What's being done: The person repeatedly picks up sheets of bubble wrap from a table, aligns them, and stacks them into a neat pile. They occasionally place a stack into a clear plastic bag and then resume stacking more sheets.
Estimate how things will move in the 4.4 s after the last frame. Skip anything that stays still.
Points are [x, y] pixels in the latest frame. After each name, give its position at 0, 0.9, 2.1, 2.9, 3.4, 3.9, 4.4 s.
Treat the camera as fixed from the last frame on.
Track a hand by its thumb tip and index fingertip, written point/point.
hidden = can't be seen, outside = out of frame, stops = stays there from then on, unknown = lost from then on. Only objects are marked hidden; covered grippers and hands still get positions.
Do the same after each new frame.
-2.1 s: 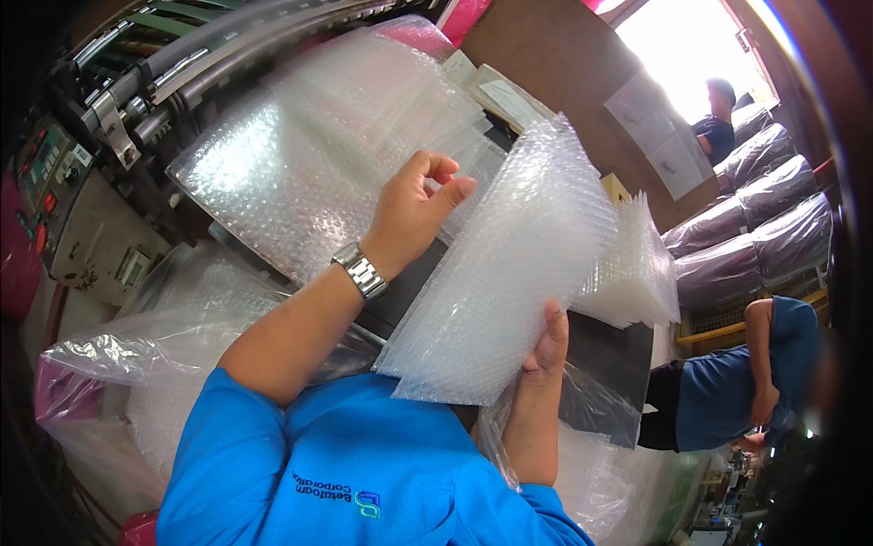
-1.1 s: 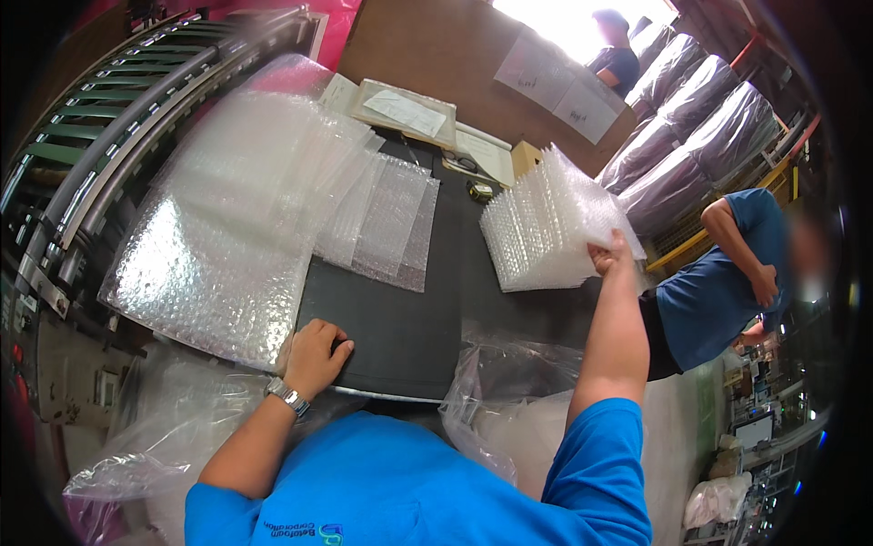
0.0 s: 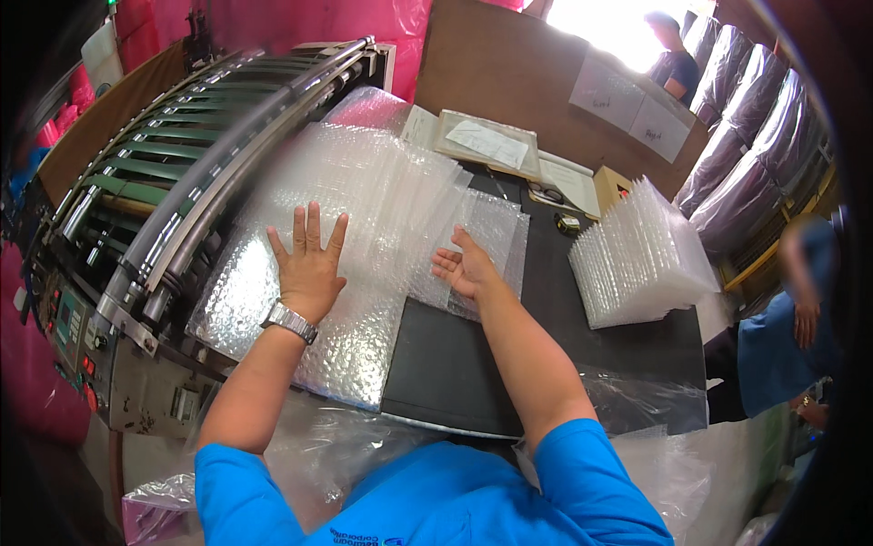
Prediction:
stack of bubble wrap sheets: [375, 205] [509, 253] [619, 356] [595, 299] [544, 349] [515, 356] [533, 314]
left hand: [342, 282]/[343, 215] [475, 414]/[497, 362] [523, 301]/[498, 247] [500, 344]/[473, 304] [498, 359]/[493, 293] [494, 370]/[477, 313] [492, 367]/[486, 308]
right hand: [459, 227]/[452, 239] [562, 296]/[570, 240] [613, 293]/[572, 276] [595, 320]/[574, 299] [588, 323]/[571, 303] [570, 326]/[535, 318] [610, 360]/[567, 304]

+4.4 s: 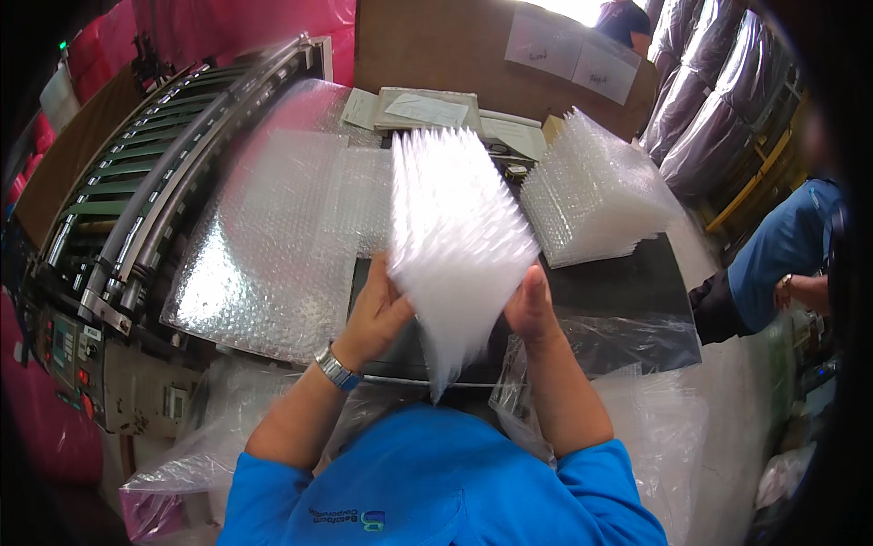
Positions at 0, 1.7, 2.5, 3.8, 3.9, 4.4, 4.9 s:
stack of bubble wrap sheets: [457, 246] [440, 303] [437, 313] [452, 303] [452, 302] [452, 298] [431, 290]
left hand: [422, 302]/[414, 250] [393, 359]/[349, 296] [396, 365]/[366, 304] [394, 366]/[362, 303] [394, 364]/[362, 302] [391, 352]/[358, 298] [358, 334]/[342, 288]
right hand: [539, 276]/[494, 234] [493, 331]/[466, 229] [434, 263]/[445, 262] [499, 212]/[503, 214] [520, 184]/[519, 197] [530, 171]/[531, 188] [500, 146]/[500, 148]

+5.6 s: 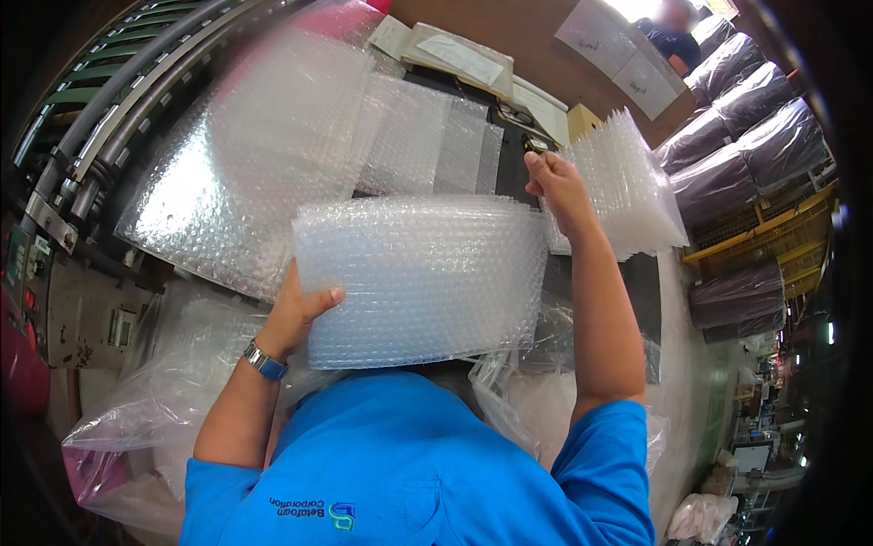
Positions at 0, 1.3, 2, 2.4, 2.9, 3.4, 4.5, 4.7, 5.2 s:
stack of bubble wrap sheets: [420, 280] [412, 286] [393, 153] [446, 175] [459, 200] [441, 205] [578, 295] stops
left hand: [342, 292]/[327, 249] [346, 303]/[326, 256] [333, 291]/[324, 272] [387, 338]/[396, 295] [343, 306]/[342, 220] [357, 289]/[355, 268] [520, 433]/[565, 359] [496, 405]/[526, 331] [453, 398]/[470, 320]
right hand: [525, 157]/[528, 174] [444, 210]/[450, 218] [608, 254]/[585, 216] [520, 245]/[461, 209] [500, 289]/[512, 218] [492, 294]/[498, 228] [564, 272]/[528, 237] [558, 268]/[523, 235] [556, 253]/[526, 232]

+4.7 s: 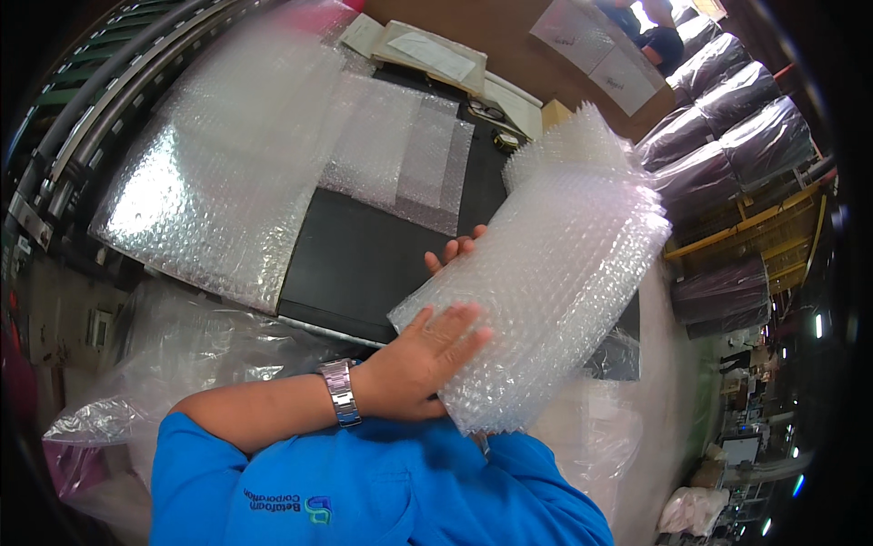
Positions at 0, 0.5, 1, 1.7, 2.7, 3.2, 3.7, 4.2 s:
stack of bubble wrap sheets: [539, 293] [540, 293] [424, 229] [421, 236] [384, 228] [378, 213] [377, 213] [389, 204]
left hand: [458, 403]/[485, 326] [414, 395]/[428, 316] [360, 303]/[357, 243] [355, 183]/[350, 215] [430, 155]/[384, 174] [398, 133]/[374, 147] [450, 107]/[404, 121] [379, 38]/[375, 58]
right hand: [522, 261]/[484, 228] [519, 246]/[485, 225] [468, 239]/[419, 224] [466, 241]/[418, 227] [452, 244]/[400, 229] [447, 244]/[395, 232] [442, 244]/[392, 232] [449, 244]/[402, 229]

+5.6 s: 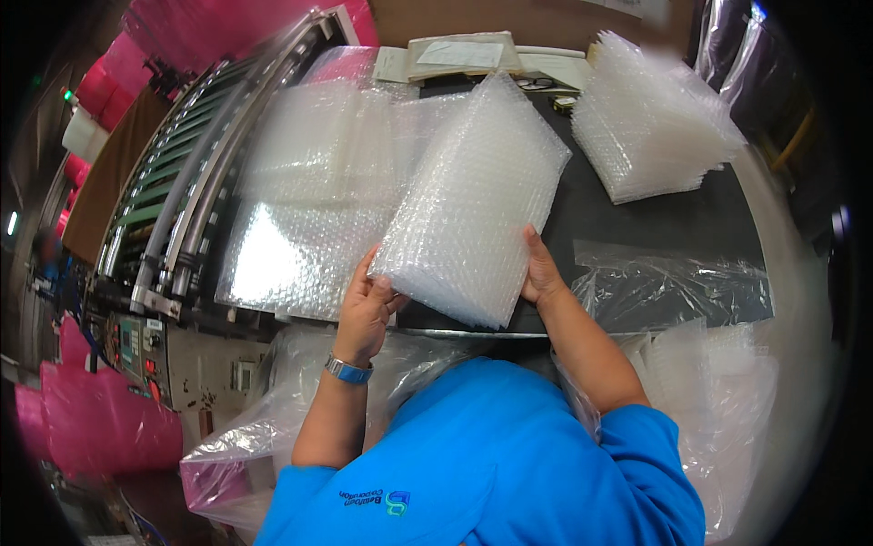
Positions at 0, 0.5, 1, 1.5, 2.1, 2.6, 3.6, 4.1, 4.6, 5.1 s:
stack of bubble wrap sheets: [471, 205] [467, 208] [466, 207] [461, 214] [459, 229] [457, 227] [387, 244] [459, 115] hidden [674, 80]
left hand: [381, 274]/[379, 247] [366, 271]/[350, 242] [340, 258]/[353, 268] [354, 223]/[365, 225] [421, 88]/[415, 110] [406, 131]/[399, 141] unknown
right hand: [531, 227]/[496, 224] [511, 233]/[506, 218] [509, 234]/[504, 217] [516, 242]/[494, 230] [509, 249]/[488, 227] [499, 252]/[479, 234] [440, 296]/[444, 205] [544, 174]/[575, 104] unknown

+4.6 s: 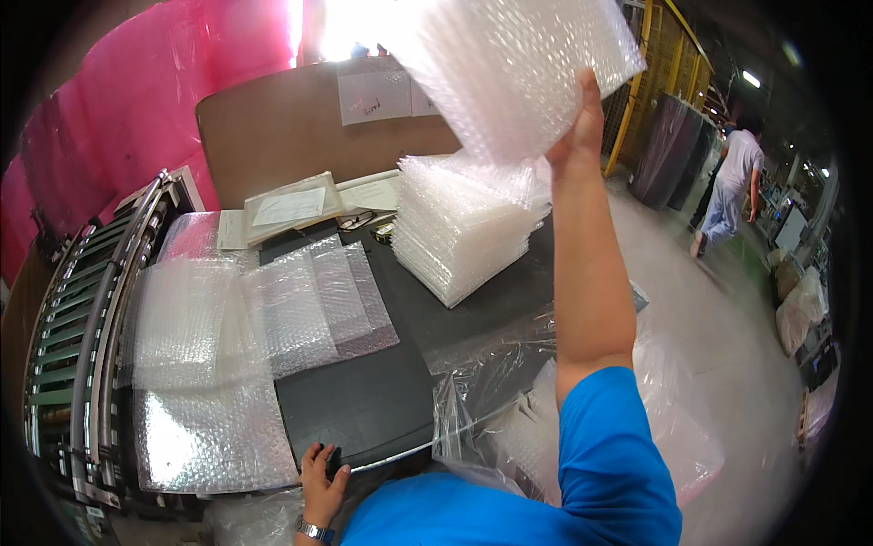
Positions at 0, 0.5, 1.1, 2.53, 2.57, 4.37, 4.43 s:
stack of bubble wrap sheets: [511, 61] [475, 170] [483, 166] [472, 163] stops
stack of bubble wrap sheets: [259, 314] [259, 314] [259, 314] [259, 314] [264, 324] [305, 320] [301, 318]
left hand: [348, 471]/[330, 449] [352, 471]/[335, 451] [354, 470]/[338, 450] [285, 417]/[264, 393] [271, 409]/[250, 386] [287, 362]/[302, 344] [282, 364]/[302, 348]
right hand: [586, 72]/[553, 59] [528, 153]/[509, 170] [524, 161]/[520, 180] [371, 295]/[380, 288] [372, 291]/[384, 282] [349, 293]/[321, 263] [348, 287]/[321, 254]

